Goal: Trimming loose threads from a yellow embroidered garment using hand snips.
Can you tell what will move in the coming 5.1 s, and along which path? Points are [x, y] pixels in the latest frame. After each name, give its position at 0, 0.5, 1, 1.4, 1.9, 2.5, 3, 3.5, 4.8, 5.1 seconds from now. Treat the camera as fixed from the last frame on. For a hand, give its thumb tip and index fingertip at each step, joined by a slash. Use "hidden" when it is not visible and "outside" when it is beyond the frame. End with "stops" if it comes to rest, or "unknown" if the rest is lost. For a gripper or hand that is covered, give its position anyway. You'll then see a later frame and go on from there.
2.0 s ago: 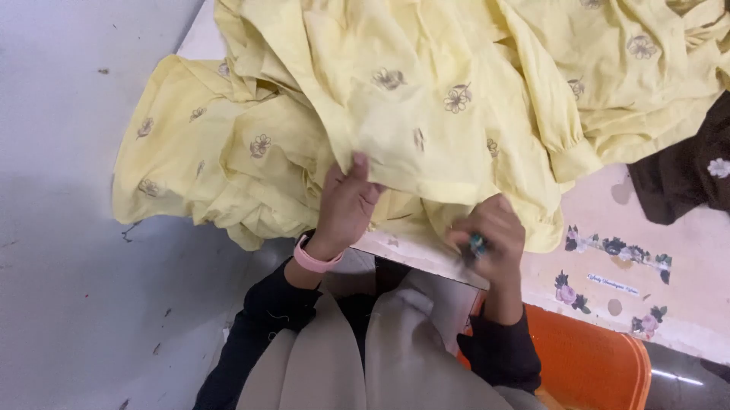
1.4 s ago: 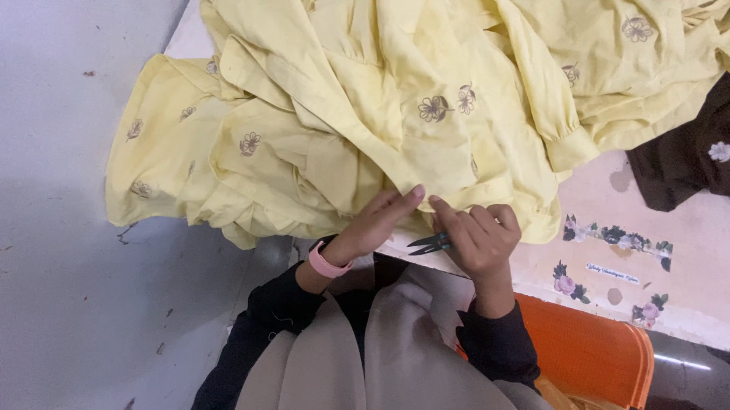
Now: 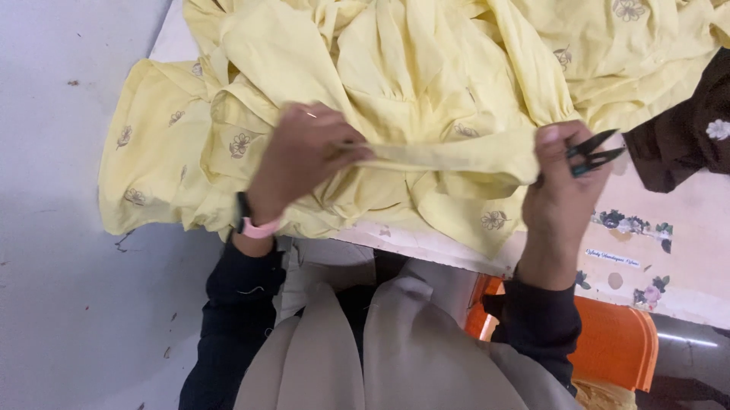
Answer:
teal and black thread snips: [591, 154] [606, 118] [461, 201] [476, 186] [448, 172] [476, 183] [505, 182] [509, 181] [530, 169] [585, 150]
left hand: [371, 152]/[366, 145] [376, 165]/[372, 142] [418, 170]/[394, 166] [416, 168]/[396, 161] [419, 172]/[400, 162] [426, 199]/[414, 174] [388, 170]/[376, 165] [371, 154]/[377, 138] [355, 172]/[362, 160] [313, 129]/[311, 144]
right hand: [543, 128]/[546, 148] [571, 98]/[570, 119] [432, 165]/[428, 161] [446, 157]/[452, 164] [428, 169]/[448, 158] [434, 175]/[445, 169] [462, 168]/[473, 170] [465, 166]/[476, 170] [495, 149]/[509, 156] [560, 129]/[569, 140]

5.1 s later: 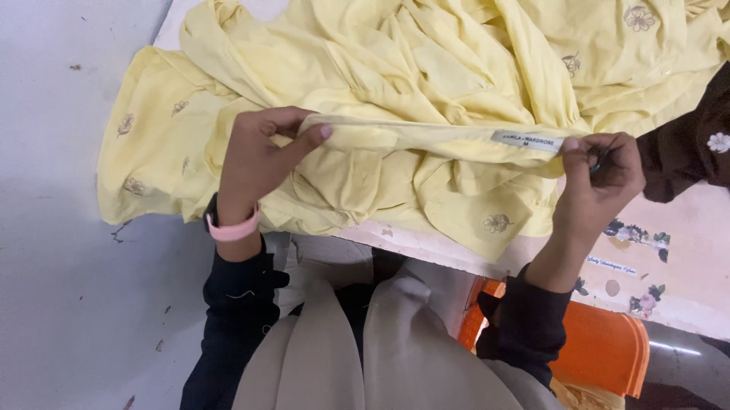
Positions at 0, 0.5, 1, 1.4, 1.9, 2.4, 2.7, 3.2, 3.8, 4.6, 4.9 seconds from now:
yellow embroidered garment: [416, 91] [428, 73] [446, 46] [445, 53] [438, 49] [436, 50] [438, 51] [469, 56] [472, 79] [462, 62] [470, 66]
teal and black thread snips: [597, 159] [547, 117] [473, 98] [477, 108] [470, 111] [462, 116] [468, 134] [719, 133] [728, 127] [554, 114] [562, 97]
left hand: [329, 127]/[325, 141] [422, 112]/[423, 116] [446, 94]/[438, 89] [446, 105]/[439, 102] [444, 104]/[421, 114] [433, 96]/[421, 116] [441, 125]/[435, 121] outside outside [398, 82]/[390, 69] [414, 85]/[410, 63]
right hand: [573, 137]/[582, 149] [521, 100]/[543, 77] [456, 101]/[474, 84] [453, 108]/[478, 89] [453, 111]/[472, 95] [451, 114]/[462, 104] [464, 118]/[459, 110] [700, 94]/[711, 97] [711, 95]/outside [524, 89]/[527, 87] [552, 72]/[565, 64]

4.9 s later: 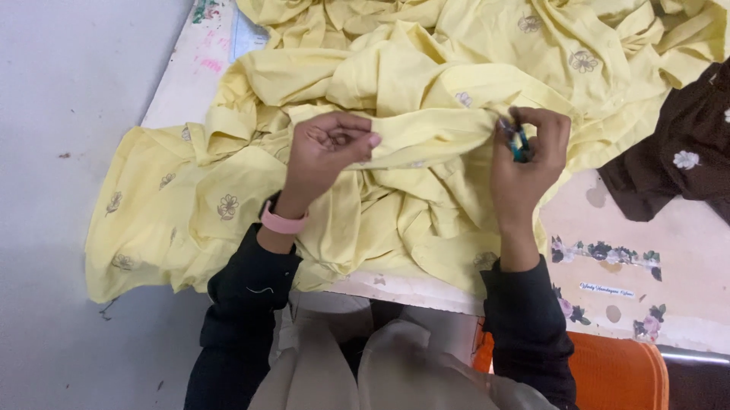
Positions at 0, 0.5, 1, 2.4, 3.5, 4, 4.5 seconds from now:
teal and black thread snips: [517, 139] [424, 166] [421, 177] [666, 33] [463, 146] [442, 147] [466, 165]
left hand: [378, 142]/[373, 122] [406, 176]/[405, 161] [388, 150]/[385, 165] [278, 119]/[274, 130] [433, 148]/[392, 142] [436, 153]/[394, 147] [430, 162]/[397, 157]
right hand: [504, 117]/[514, 111] [420, 169]/[425, 153] [413, 187]/[419, 163] outside/[642, 65] [453, 147]/[472, 128] [449, 147]/[453, 140] [459, 154]/[456, 149]

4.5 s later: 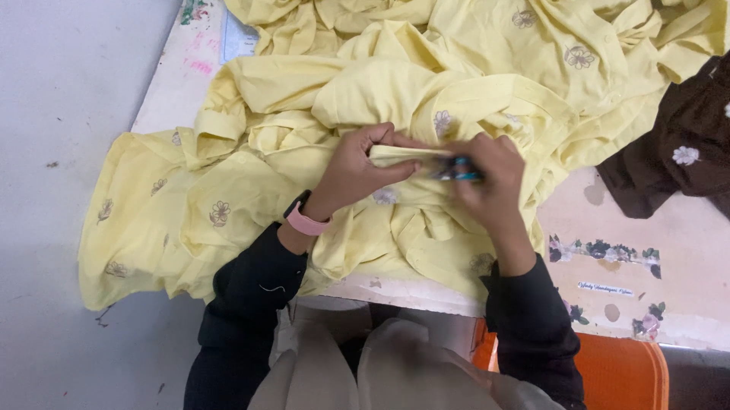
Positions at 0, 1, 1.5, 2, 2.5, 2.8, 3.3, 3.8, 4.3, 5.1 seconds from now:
yellow embroidered garment: [422, 120] [421, 123] [421, 124] [437, 126] [431, 122] [428, 122] stops
teal and black thread snips: [456, 169] [430, 155] [446, 172] [556, 120] [419, 153] [410, 157] [408, 159] [407, 162] [407, 166] [401, 170]
left hand: [418, 166]/[385, 163] [411, 164]/[377, 155] [419, 177]/[392, 170] [395, 202]/[422, 188] [396, 175]/[407, 107] [396, 175]/[409, 111] [398, 180]/[409, 111] [399, 180]/[410, 110] [397, 185]/[409, 106] [401, 198]/[413, 110]
right hand: [449, 157]/[445, 152] [440, 153]/[439, 150] [438, 155]/[435, 144] [549, 99]/[554, 108] [436, 155]/[430, 150] [431, 159]/[419, 151] [427, 160]/[419, 153] [425, 161]/[415, 154] [416, 165]/[413, 157] [414, 179]/[409, 161]

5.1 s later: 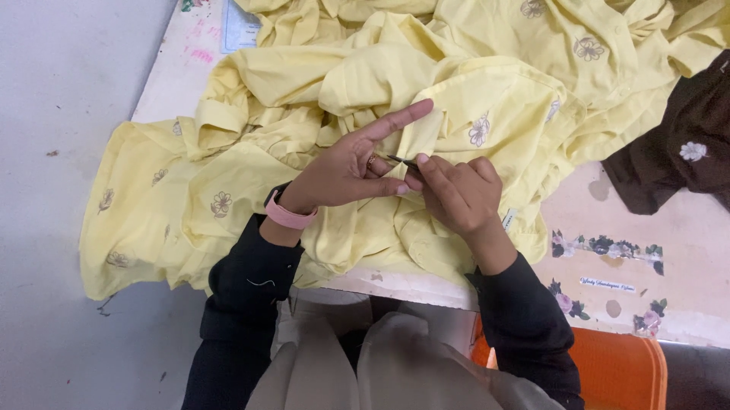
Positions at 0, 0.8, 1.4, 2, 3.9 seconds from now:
yellow embroidered garment: [436, 117] [433, 116] [427, 114] [424, 113] [402, 134]
teal and black thread snips: [408, 163] [464, 169] [470, 150] [437, 147] [727, 124]
left hand: [409, 191]/[423, 100] [388, 182]/[389, 125] [371, 124]/[367, 94] [367, 132]/[371, 84] [174, 9]/outside
right hand: [421, 172]/[417, 154] [445, 174]/[472, 154] [452, 151]/[473, 131] [430, 149]/[446, 132] [683, 123]/[682, 102]

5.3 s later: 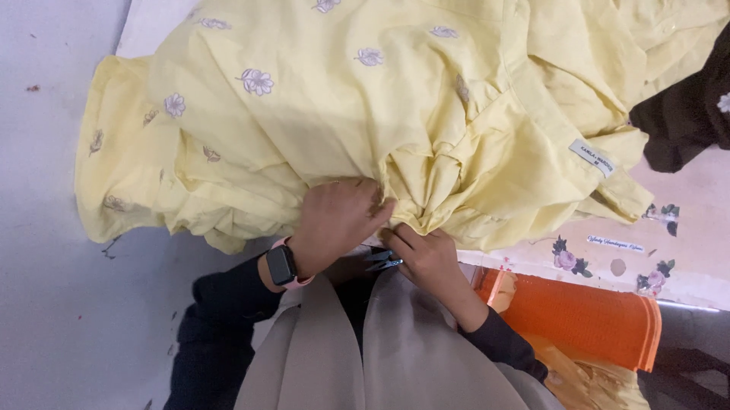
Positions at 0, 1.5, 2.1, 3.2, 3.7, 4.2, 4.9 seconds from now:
yellow embroidered garment: [399, 114] [384, 123] [388, 124] [402, 123] [468, 92] [423, 23] [421, 30]
teal and black thread snips: [386, 260] [442, 219] [411, 248] [565, 191] hidden hidden [425, 180]
left hand: [396, 207]/[368, 205] [379, 185]/[358, 171] [372, 186]/[346, 164] [389, 204]/[371, 163] [280, 98]/[287, 86] outside [229, 73]/[245, 87]
right hand: [392, 251]/[388, 243] [409, 214]/[422, 200] [388, 224]/[393, 219] [561, 181]/[567, 179] unknown

